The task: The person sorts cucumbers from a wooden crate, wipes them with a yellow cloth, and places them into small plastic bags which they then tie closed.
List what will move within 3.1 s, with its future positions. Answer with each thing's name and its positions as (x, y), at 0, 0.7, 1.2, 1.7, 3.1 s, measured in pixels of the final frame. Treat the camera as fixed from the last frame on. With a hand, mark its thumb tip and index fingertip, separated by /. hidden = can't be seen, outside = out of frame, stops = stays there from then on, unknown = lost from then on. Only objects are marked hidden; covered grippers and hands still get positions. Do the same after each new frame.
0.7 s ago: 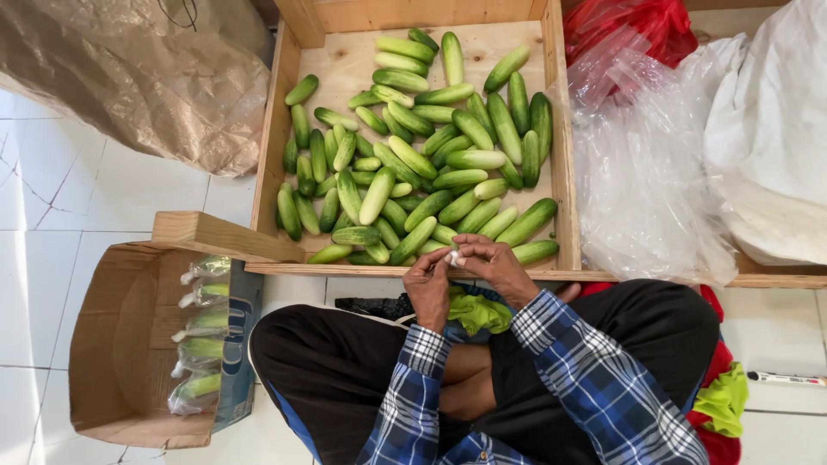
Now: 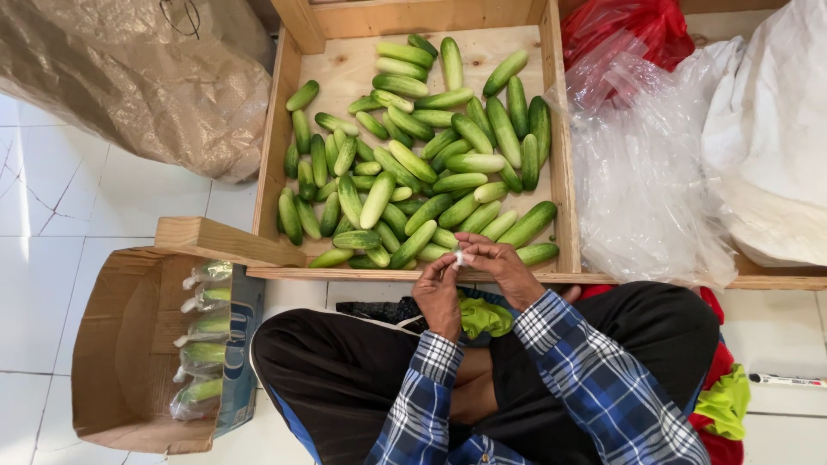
small clear plastic bag of cucumbers: (461, 264) (459, 258) (462, 266) (452, 256) (190, 311)
left hand: (460, 262)/(455, 255) (446, 258)/(451, 257) (454, 261)/(453, 262) (437, 255)/(436, 259) (156, 321)/(163, 322)
right hand: (460, 257)/(456, 259) (459, 254)/(454, 246) (460, 258)/(459, 253) (446, 281)/(448, 231) (219, 314)/(194, 304)

